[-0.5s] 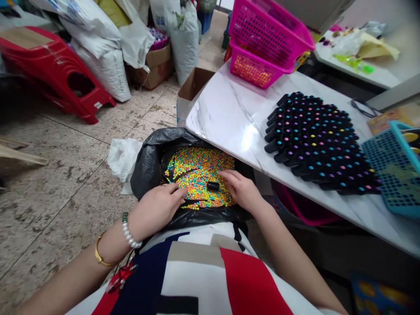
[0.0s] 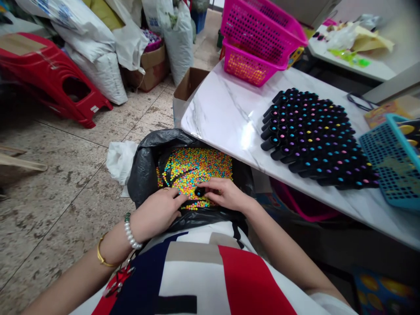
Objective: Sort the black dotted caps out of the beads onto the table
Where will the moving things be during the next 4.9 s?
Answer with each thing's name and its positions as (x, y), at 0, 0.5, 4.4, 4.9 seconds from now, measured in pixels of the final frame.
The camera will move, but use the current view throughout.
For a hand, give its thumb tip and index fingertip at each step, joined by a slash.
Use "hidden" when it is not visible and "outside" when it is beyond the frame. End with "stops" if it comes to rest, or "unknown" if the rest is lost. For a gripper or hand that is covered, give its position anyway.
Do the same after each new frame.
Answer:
black dotted cap: hidden hidden (202, 207) (199, 198)
left hand: (178, 209)/(184, 203) (183, 202)/(187, 191) (197, 202)/(195, 190) (197, 201)/(196, 185)
right hand: (206, 194)/(196, 187) (205, 187)/(202, 183) (302, 179)/(297, 172) (201, 201)/(196, 188)

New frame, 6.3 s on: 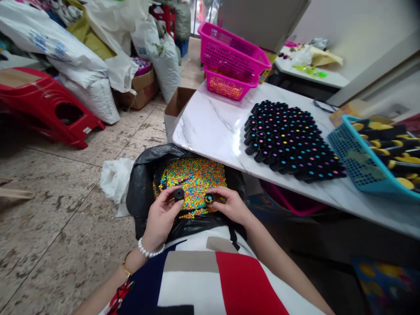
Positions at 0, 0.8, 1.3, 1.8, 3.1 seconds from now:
black dotted cap: (209, 199) (251, 200) (353, 190) (343, 184) (343, 184)
black dotted cap: (178, 194) (183, 196) hidden hidden (212, 195)
right hand: (212, 203)/(208, 193) (252, 206)/(250, 194) (345, 191)/(350, 188) (307, 199)/(307, 192) (214, 201)/(209, 192)

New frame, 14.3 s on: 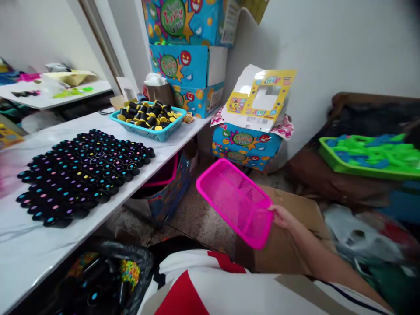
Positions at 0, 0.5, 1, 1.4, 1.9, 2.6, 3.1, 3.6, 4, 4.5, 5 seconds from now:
large pink plastic basket: (235, 201) (277, 224) hidden hidden hidden hidden hidden hidden hidden hidden hidden
black cap with blue dot: hidden hidden hidden hidden hidden (88, 308) (63, 312) (83, 299) outside outside outside

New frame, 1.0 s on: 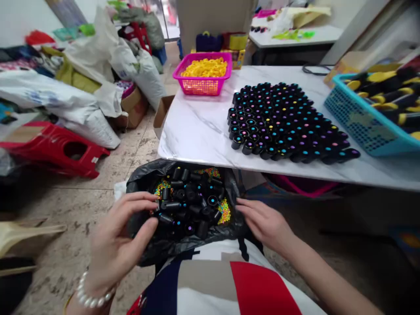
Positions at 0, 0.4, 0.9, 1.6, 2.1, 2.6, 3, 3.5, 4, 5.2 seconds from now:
black cap with blue dot: hidden hidden hidden (219, 207) (221, 199) (223, 201) (214, 197) (211, 135) stops
right hand: (249, 213)/(237, 205) (210, 196)/(202, 188) (219, 210)/(218, 210) (222, 213)/(215, 202) (227, 203)/(218, 193) (231, 200)/(222, 192) (219, 205)/(219, 193) (219, 200)/(209, 191) (217, 212)/(215, 211) (226, 185)/(220, 183)

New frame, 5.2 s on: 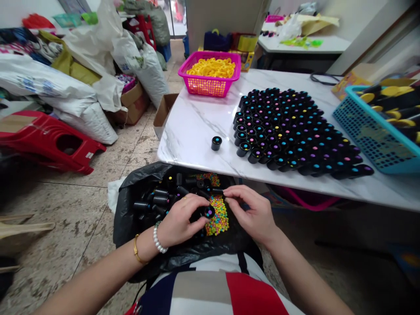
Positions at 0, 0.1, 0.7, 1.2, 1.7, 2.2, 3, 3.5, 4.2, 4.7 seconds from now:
black cap with blue dot: (216, 143) (216, 143) (213, 145) (222, 186) (217, 149) (231, 145) stops
black cap with purple dot: (207, 212) (206, 207) (194, 144) (210, 139) (212, 136) (231, 136) stops
left hand: (204, 214)/(209, 203) (203, 212)/(208, 201) (194, 147)/(191, 142) (214, 144)/(211, 133) (210, 153)/(214, 136) (233, 152)/(227, 142) (187, 214)/(191, 204) (196, 215)/(202, 207) (194, 212)/(197, 201) (195, 213)/(199, 203)
right hand: (231, 198)/(225, 196) (230, 191)/(224, 187) (212, 150)/(211, 141) (222, 189)/(220, 175) (218, 158)/(223, 154) (232, 189)/(233, 170) (206, 204)/(209, 199) (214, 219)/(207, 215) (211, 223)/(204, 220) (221, 201)/(216, 189)

